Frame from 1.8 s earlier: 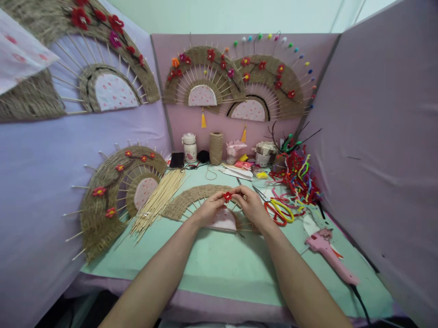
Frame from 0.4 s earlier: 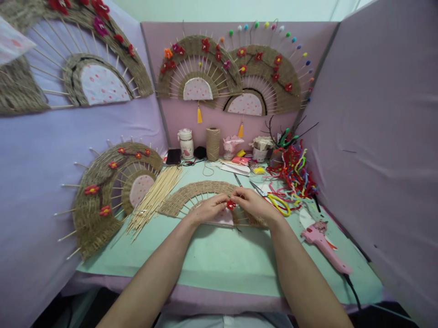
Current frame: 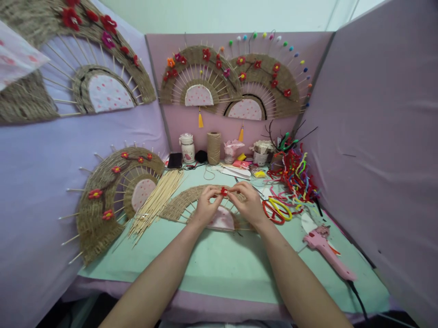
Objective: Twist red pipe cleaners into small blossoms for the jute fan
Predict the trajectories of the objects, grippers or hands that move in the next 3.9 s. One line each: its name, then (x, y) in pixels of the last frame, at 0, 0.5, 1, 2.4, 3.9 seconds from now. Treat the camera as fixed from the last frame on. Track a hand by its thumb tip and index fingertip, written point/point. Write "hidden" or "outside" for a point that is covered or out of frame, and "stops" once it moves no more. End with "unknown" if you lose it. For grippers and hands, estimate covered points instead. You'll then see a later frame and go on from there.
red pipe cleaner blossom: (223, 191) (223, 192) (223, 193) (229, 203) (225, 198)
left hand: (223, 195)/(225, 195) (224, 197)/(224, 198) (224, 197)/(224, 201) (225, 202)/(229, 205) (223, 199)/(228, 197)
right hand: (230, 193)/(228, 192) (228, 196)/(224, 195) (227, 197)/(224, 201) (229, 197)/(229, 201) (229, 195)/(229, 200)

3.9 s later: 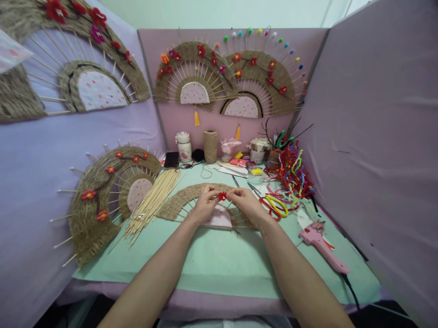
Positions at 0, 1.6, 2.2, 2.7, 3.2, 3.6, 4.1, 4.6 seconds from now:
left hand: (220, 197)/(225, 195) (224, 199)/(227, 197) (223, 202)/(228, 197) (222, 201)/(226, 197) (222, 201)/(227, 198) (222, 203)/(227, 199) (224, 201)/(227, 204) (223, 201)/(227, 203)

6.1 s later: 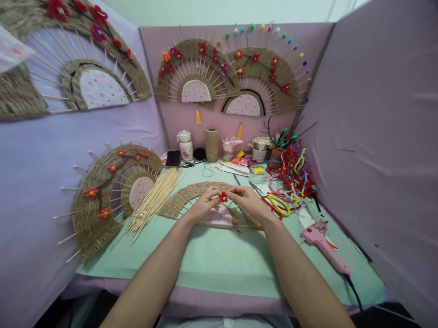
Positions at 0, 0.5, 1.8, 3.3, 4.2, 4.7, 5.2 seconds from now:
left hand: (224, 197)/(228, 198) (224, 197)/(228, 198) (223, 195)/(226, 195) (220, 192)/(223, 191) (222, 193)/(223, 192) (221, 194)/(223, 189) (220, 192)/(222, 187)
right hand: (227, 193)/(226, 197) (226, 192)/(224, 198) (226, 193)/(226, 197) (225, 194)/(224, 197) (226, 194)/(228, 199) (230, 186)/(226, 185) (228, 187)/(225, 180)

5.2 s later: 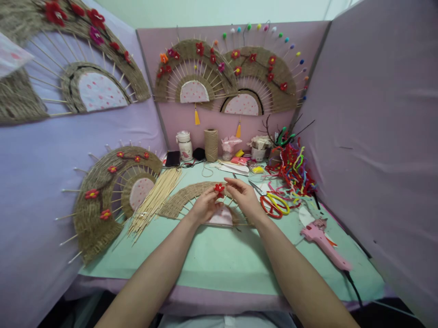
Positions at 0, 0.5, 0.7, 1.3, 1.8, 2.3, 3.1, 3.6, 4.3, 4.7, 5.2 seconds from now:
red pipe cleaner blossom: (219, 190) (221, 190) (219, 189) (220, 188) (221, 189) (225, 195) (223, 195) (223, 195) (219, 201) (221, 195) (222, 200)
left hand: (219, 192)/(221, 186) (220, 193)/(223, 188) (219, 191)/(221, 187) (221, 192)/(222, 189) (221, 192)/(223, 189) (224, 197)/(226, 196) (224, 197)/(226, 196) (221, 196)/(223, 197) (220, 200)/(221, 201) (222, 194)/(222, 196) (223, 198)/(223, 198)
right hand: (228, 186)/(224, 179) (227, 189)/(222, 186) (228, 186)/(225, 180) (223, 190)/(223, 192) (229, 185)/(227, 182) (229, 191)/(227, 192) (227, 191)/(224, 192) (228, 190)/(226, 192) (224, 199)/(226, 202) (225, 191)/(224, 195) (226, 197)/(227, 201)

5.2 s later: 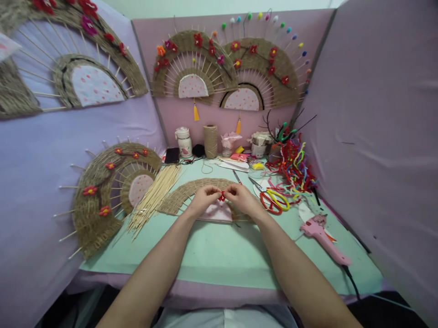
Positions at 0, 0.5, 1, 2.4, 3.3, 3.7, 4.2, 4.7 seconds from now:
left hand: (222, 194)/(222, 194) (221, 200)/(222, 199) (221, 200)/(222, 200) (221, 193)/(224, 188) stops
right hand: (225, 193)/(226, 198) (226, 199)/(226, 202) (226, 199)/(226, 203) (227, 186)/(223, 186) (229, 183)/(226, 184) (227, 185)/(224, 187) stops

